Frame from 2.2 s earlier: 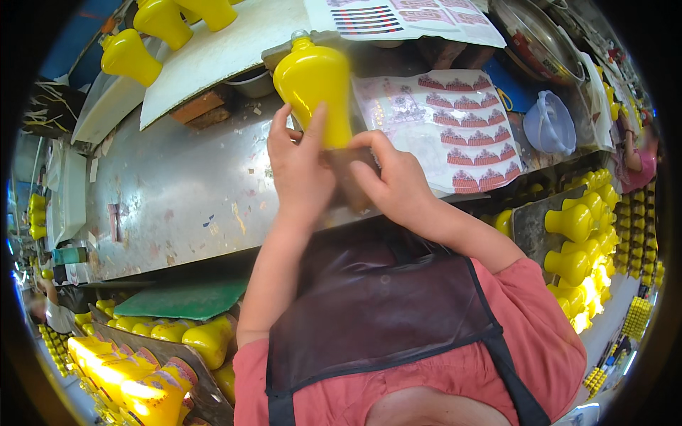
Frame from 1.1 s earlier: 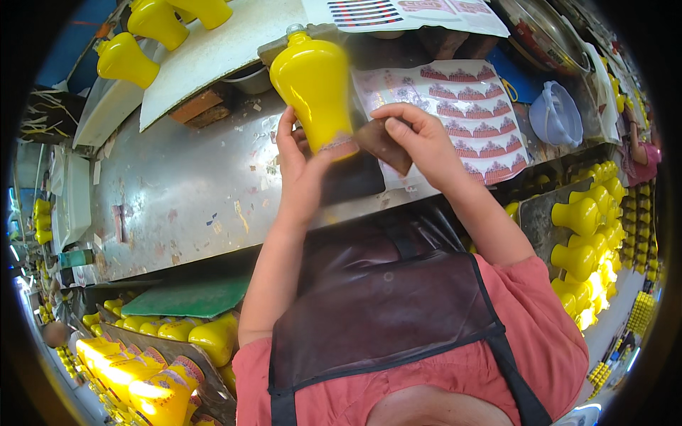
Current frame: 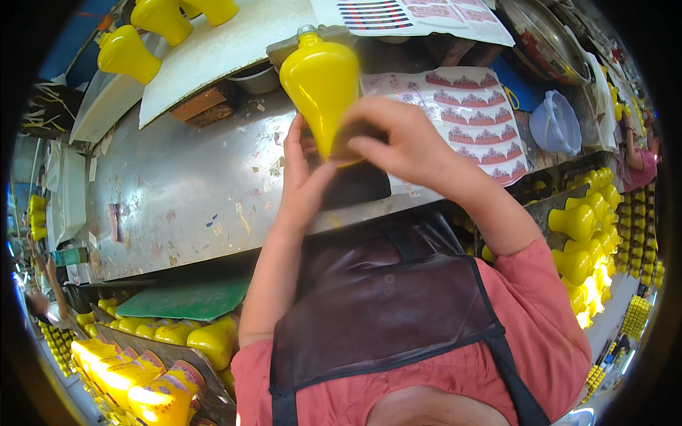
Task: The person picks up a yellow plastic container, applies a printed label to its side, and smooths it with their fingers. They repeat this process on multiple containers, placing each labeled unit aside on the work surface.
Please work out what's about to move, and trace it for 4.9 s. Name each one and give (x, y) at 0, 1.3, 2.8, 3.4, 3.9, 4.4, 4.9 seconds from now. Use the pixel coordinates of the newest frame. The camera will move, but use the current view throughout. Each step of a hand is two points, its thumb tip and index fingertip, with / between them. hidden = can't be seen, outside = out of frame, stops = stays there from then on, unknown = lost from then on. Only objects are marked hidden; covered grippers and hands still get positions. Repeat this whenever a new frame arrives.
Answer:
yellow vase-shaped bottle: (323, 94) (323, 93) (321, 100) (318, 95) (309, 93) (306, 88) (311, 86)
brown flat squeegee: (352, 142) (347, 143) (373, 173) (371, 171) (368, 133) (332, 131) (320, 134)
left hand: (336, 164)/(302, 112) (351, 160)/(311, 101) (339, 153)/(304, 100) (338, 156)/(293, 98) (311, 159)/(275, 108) (312, 156)/(277, 108) (334, 164)/(280, 113)
right hand: (356, 133)/(350, 118) (367, 139)/(353, 118) (379, 153)/(380, 137) (372, 152)/(371, 140) (368, 128)/(367, 107) (333, 124)/(320, 105) (323, 124)/(308, 108)

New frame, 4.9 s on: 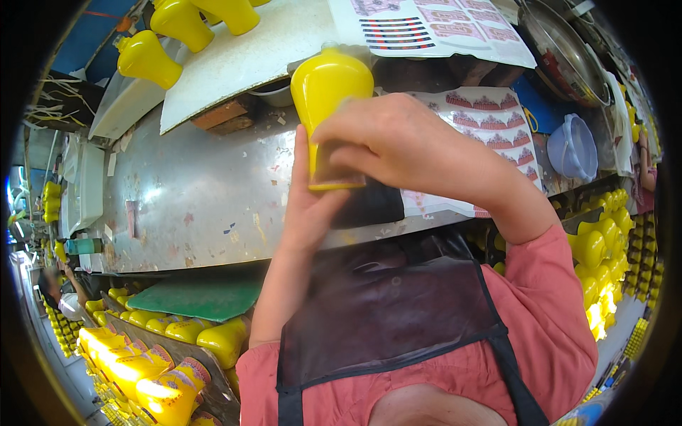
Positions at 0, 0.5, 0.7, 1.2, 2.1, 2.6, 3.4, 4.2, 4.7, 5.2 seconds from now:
yellow vase-shaped bottle: (331, 106) (325, 112) (323, 113) (330, 111) (347, 121) (347, 120) (340, 130) (347, 128) stops
brown flat squeegee: (337, 162) (360, 149) (367, 123) (354, 203) hidden hidden hidden (497, 97) (479, 98) (480, 111)
translucent printed decal: hidden hidden hidden hidden hidden hidden hidden (456, 40) (432, 67) (346, 89)
left hand: (350, 186)/(300, 130) (300, 183)/(307, 131) (297, 188)/(311, 135) (326, 180)/(306, 126) (351, 182)/(331, 135) (329, 171)/(310, 122) (341, 145)/(318, 111) (341, 134)/(307, 99) (347, 132)/(319, 95) (326, 110)/(295, 82)
right hand: (340, 152)/(326, 135) (364, 136)/(360, 106) (368, 131)/(367, 105) (367, 181)/(356, 177) (389, 199)/(377, 192) (368, 223)/(353, 211) (484, 43)/(477, 39) (483, 62)/(476, 48) (440, 52)/(442, 56) (385, 111)/(380, 98)

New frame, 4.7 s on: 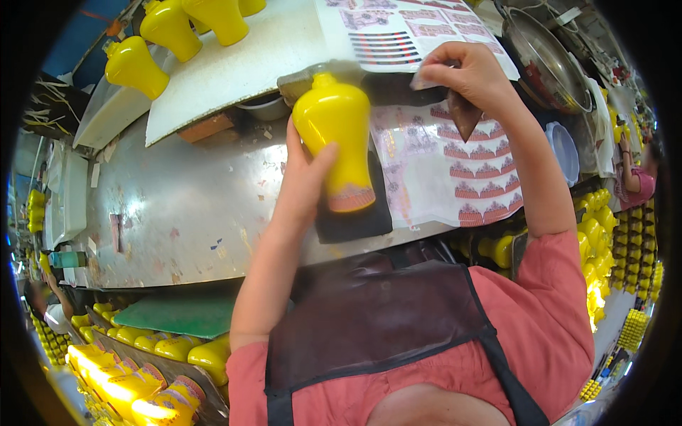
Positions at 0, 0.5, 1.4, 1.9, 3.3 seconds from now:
yellow vase-shaped bottle: (339, 142) (338, 144) (342, 158) (337, 136) (339, 148)
brown flat squeegee: (465, 112) (466, 125) (470, 164) hidden (390, 176)
translucent printed decal: (420, 82) (338, 105) (371, 117) (340, 121) (335, 133)
left hand: (336, 147)/(307, 109) (317, 125)/(284, 96) (361, 133)/(373, 114) (314, 103)/(311, 78) (305, 99)/(310, 91)
right hand: (428, 68)/(429, 71) (376, 127)/(371, 115) (410, 104)/(405, 97) (355, 180)/(361, 179) (347, 124)/(327, 87)

